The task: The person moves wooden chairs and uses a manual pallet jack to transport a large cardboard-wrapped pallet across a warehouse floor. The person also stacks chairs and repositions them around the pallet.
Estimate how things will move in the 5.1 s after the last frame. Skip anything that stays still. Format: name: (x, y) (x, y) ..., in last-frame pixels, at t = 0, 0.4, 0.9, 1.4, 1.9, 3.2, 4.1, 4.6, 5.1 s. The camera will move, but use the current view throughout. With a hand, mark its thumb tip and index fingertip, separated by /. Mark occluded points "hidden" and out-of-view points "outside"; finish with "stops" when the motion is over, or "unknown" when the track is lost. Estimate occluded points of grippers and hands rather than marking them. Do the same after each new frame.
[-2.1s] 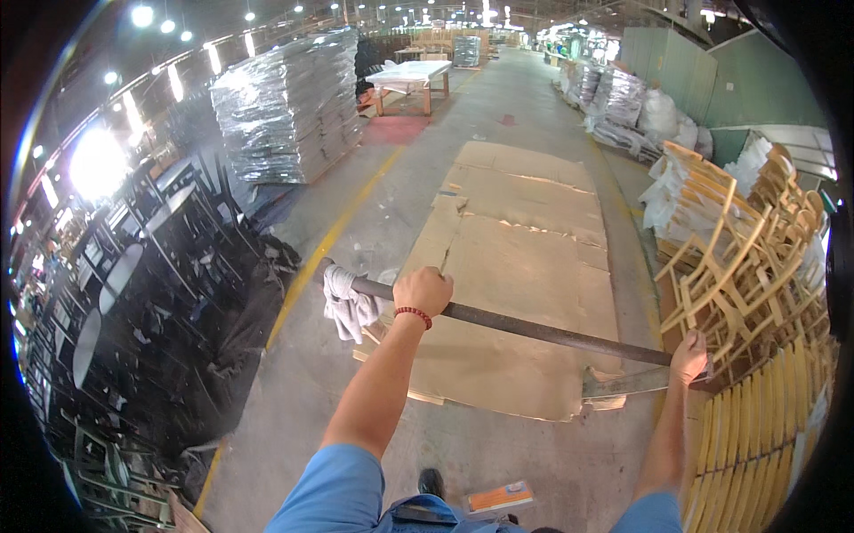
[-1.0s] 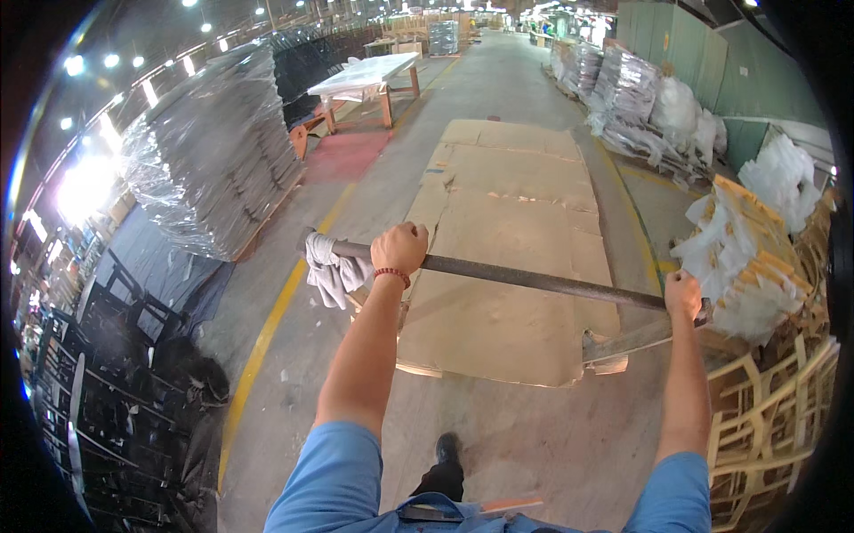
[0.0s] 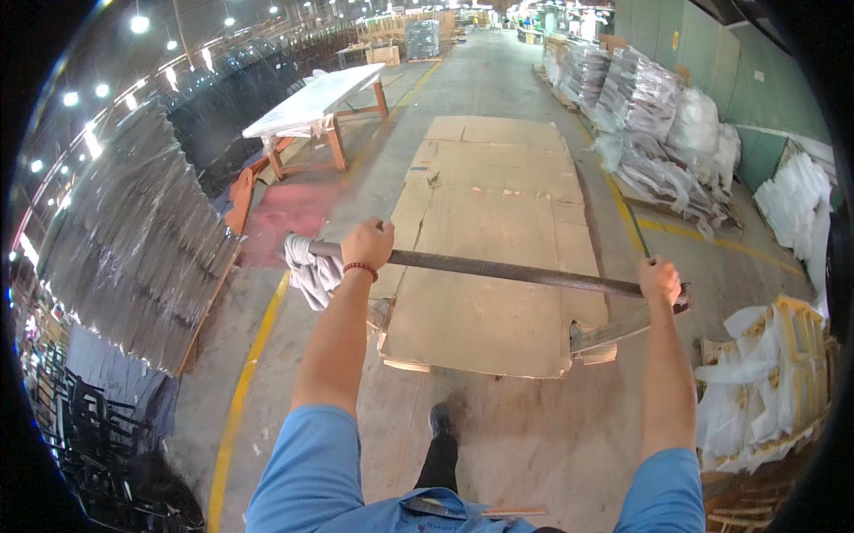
cardboard-covered platform cart with metal handle: (488, 240) (487, 150) (500, 102) (489, 84) (485, 70) (489, 49) (482, 44) stops
left hand: (387, 221)/(383, 228) (425, 149)/(422, 155) (435, 102)/(431, 107) (455, 77)/(451, 81) (460, 62)/(455, 69) (463, 46)/(461, 49) (470, 41)/(469, 44) stops
right hand: (651, 260)/(654, 262) (615, 174)/(619, 179) (571, 116)/(575, 121) (560, 86)/(564, 90) (544, 71)/(549, 74) (520, 51)/(524, 54) (510, 44)/(512, 46) (507, 41)/(509, 42) (504, 38)/(506, 40)

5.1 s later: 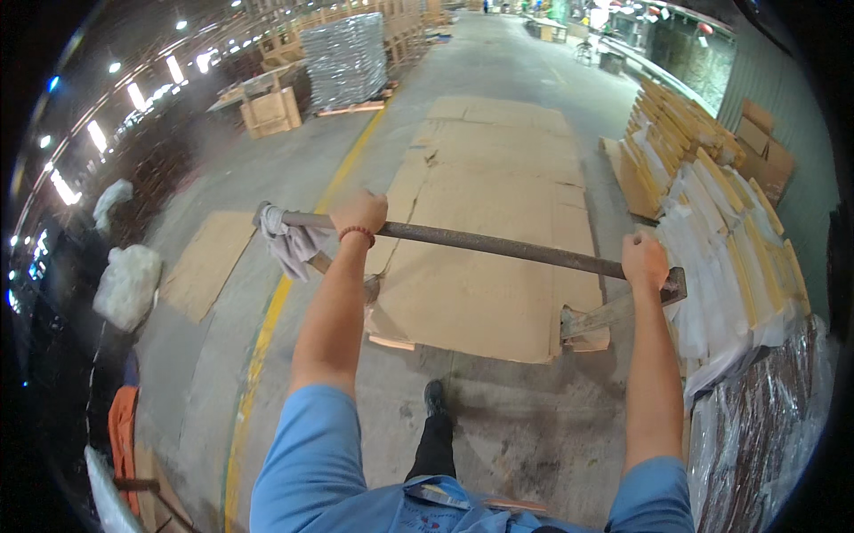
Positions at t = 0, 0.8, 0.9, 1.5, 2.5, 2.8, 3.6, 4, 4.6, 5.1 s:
cardboard-covered platform cart with metal handle: (488, 220) (495, 85) (492, 82) (482, 62) (495, 36) (495, 32) (495, 26) (492, 23) stops
left hand: (379, 194)/(371, 204) (450, 78)/(446, 84) (457, 73)/(454, 80) (473, 52)/(469, 58) (475, 32)/(473, 36) (476, 30)/(474, 33) (480, 24)/(478, 27) (487, 23)/(484, 26) (491, 18)/(490, 20) (484, 16)/(484, 17)
right hand: (632, 237)/(636, 243) (575, 91)/(580, 96) (573, 88)/(578, 94) (561, 64)/(566, 68) (536, 39)/(539, 42) (531, 36)/(533, 38) (524, 27)/(527, 29) (527, 25)/(529, 26) (525, 22)/(527, 24) (516, 20)/(518, 22)

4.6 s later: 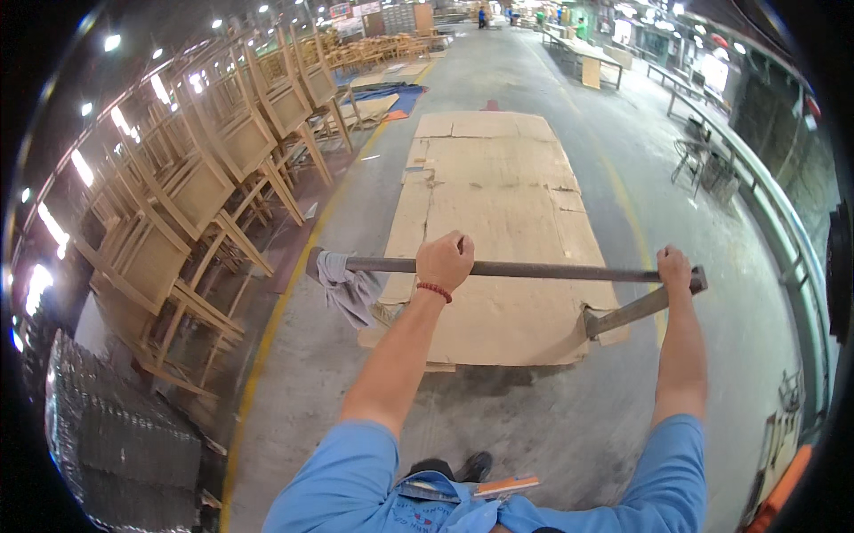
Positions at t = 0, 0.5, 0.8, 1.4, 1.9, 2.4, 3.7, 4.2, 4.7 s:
cardboard-covered platform cart with metal handle: (488, 232) (478, 156) (474, 131) (471, 102) (466, 83) (466, 76) (464, 63) (459, 59) (453, 58)
left hand: (468, 240)/(462, 244) (444, 140)/(442, 145) (431, 116)/(428, 122) (431, 85)/(428, 90) (442, 71)/(440, 75) (440, 63)/(438, 67) (456, 52)/(455, 56) (466, 49)/(465, 52) (468, 47)/(467, 49)
right hand: (662, 249)/(665, 252) (592, 156)/(597, 162) (557, 121)/(562, 126) (523, 84)/(527, 88) (516, 70)/(519, 73) (501, 60)/(504, 63) (496, 49)/(497, 51) (495, 45)/(496, 47) (488, 43)/(489, 44)

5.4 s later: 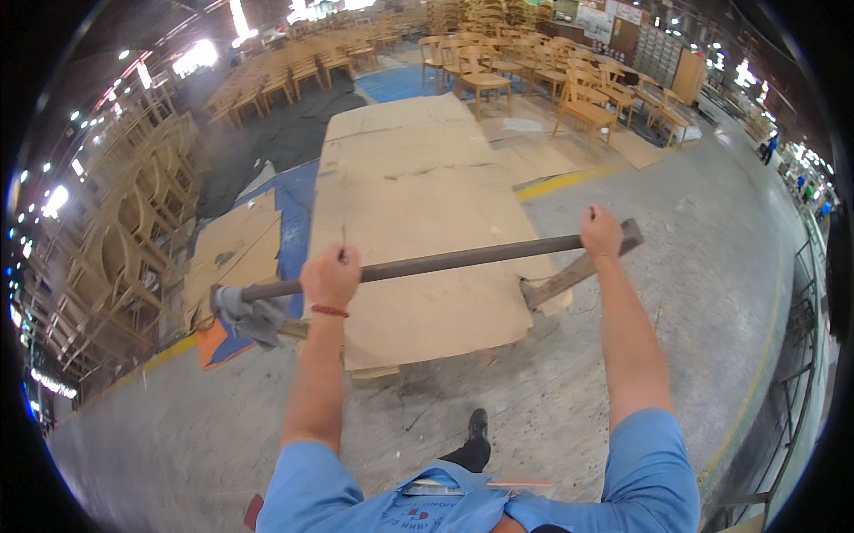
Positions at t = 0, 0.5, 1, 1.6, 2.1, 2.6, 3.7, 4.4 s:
cardboard-covered platform cart with metal handle: (416, 221) (470, 147) (476, 103) (472, 79) (484, 68) (396, 174) stops
left hand: (352, 247)/(349, 255) (355, 170)/(349, 183) (371, 128)/(365, 138) (409, 102)/(397, 110) (472, 75)/(470, 80) (499, 128)/(495, 135) (477, 89)/(478, 94) (470, 85)/(472, 91)
right hand: (588, 207)/(592, 213) (547, 145)/(551, 153) (527, 106)/(531, 114) (495, 82)/(497, 86) (553, 107)/(554, 111) (530, 98)/(530, 103) (480, 64)/(475, 73) (487, 53)/(478, 57)

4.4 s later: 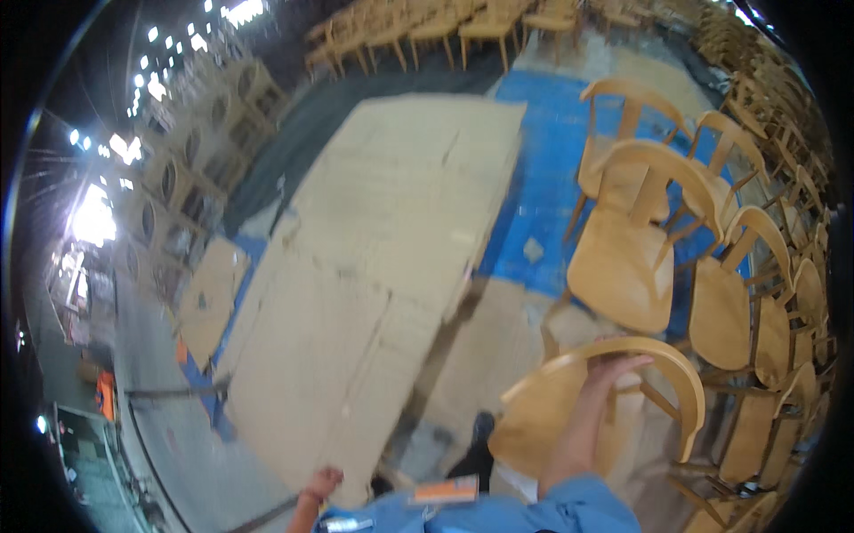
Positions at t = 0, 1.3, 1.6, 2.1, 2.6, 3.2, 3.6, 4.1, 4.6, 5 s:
light wooden chair with curved backrest: (580, 413) (361, 401) (240, 336) (200, 347) (189, 366) (199, 359) (205, 350) (228, 355) (215, 349) (216, 352)
left hand: (342, 470)/(343, 473) (325, 401)/(356, 399) (266, 383)/(282, 371) (191, 386)/(204, 371) (153, 373)/(161, 375) (163, 371)/(168, 372) (163, 373)/(168, 374) (179, 415)/(180, 412) (152, 384)/(155, 386) (154, 386)/(157, 387)
right hand: (656, 362)/(631, 334) (283, 355)/(260, 372) (153, 353)/(161, 370) (138, 360)/(150, 372) (147, 376)/(157, 370) (169, 365)/(178, 360) (178, 354)/(187, 352) (249, 324)/(258, 324) (223, 315)/(231, 318) (219, 313)/(230, 310)

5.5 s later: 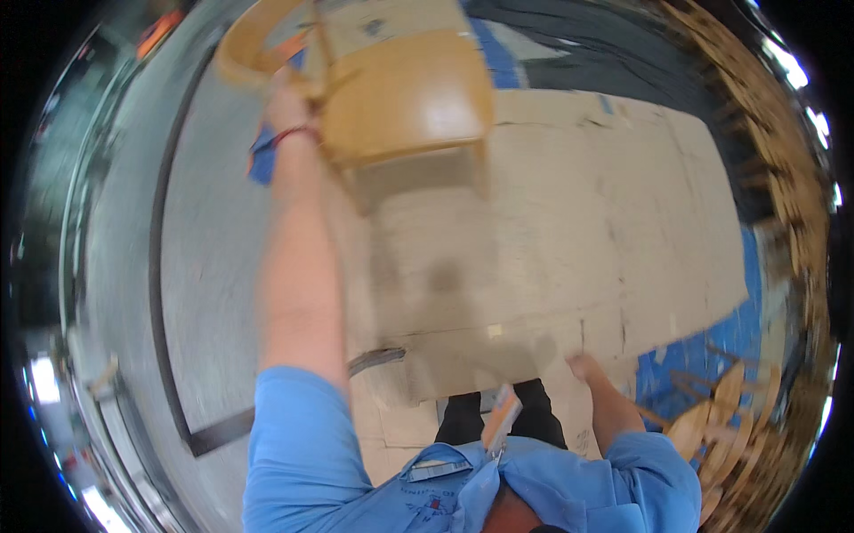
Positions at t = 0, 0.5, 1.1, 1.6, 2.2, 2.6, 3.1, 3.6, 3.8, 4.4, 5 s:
light wooden chair with curved backrest: (394, 96) (462, 101) stops
light wooden chair with curved backrest: hidden (680, 460) (680, 460) (685, 458) (663, 470) (655, 476) (725, 426) (706, 245) (689, 207) (659, 154) (593, 113)
left hand: (324, 60)/(326, 62) (487, 206)/(466, 194) (692, 416)/(687, 407) (726, 437)/(726, 426) (690, 464)/(699, 451) (666, 499)/(669, 483) (689, 409)/(662, 411) (662, 258)/(649, 263) (678, 267)/(662, 257) (662, 118)/(637, 114) (567, 43)/(552, 44)
right hand: (559, 363)/(564, 364) (557, 502)/(548, 507) (620, 497)/(612, 494) (601, 518)/(591, 516) (675, 521)/(668, 504) (683, 522)/(680, 504) (737, 416)/(728, 394) (777, 180)/(744, 162) (700, 106)/(659, 115) (687, 198)/(697, 203) (634, 155)/(635, 154)

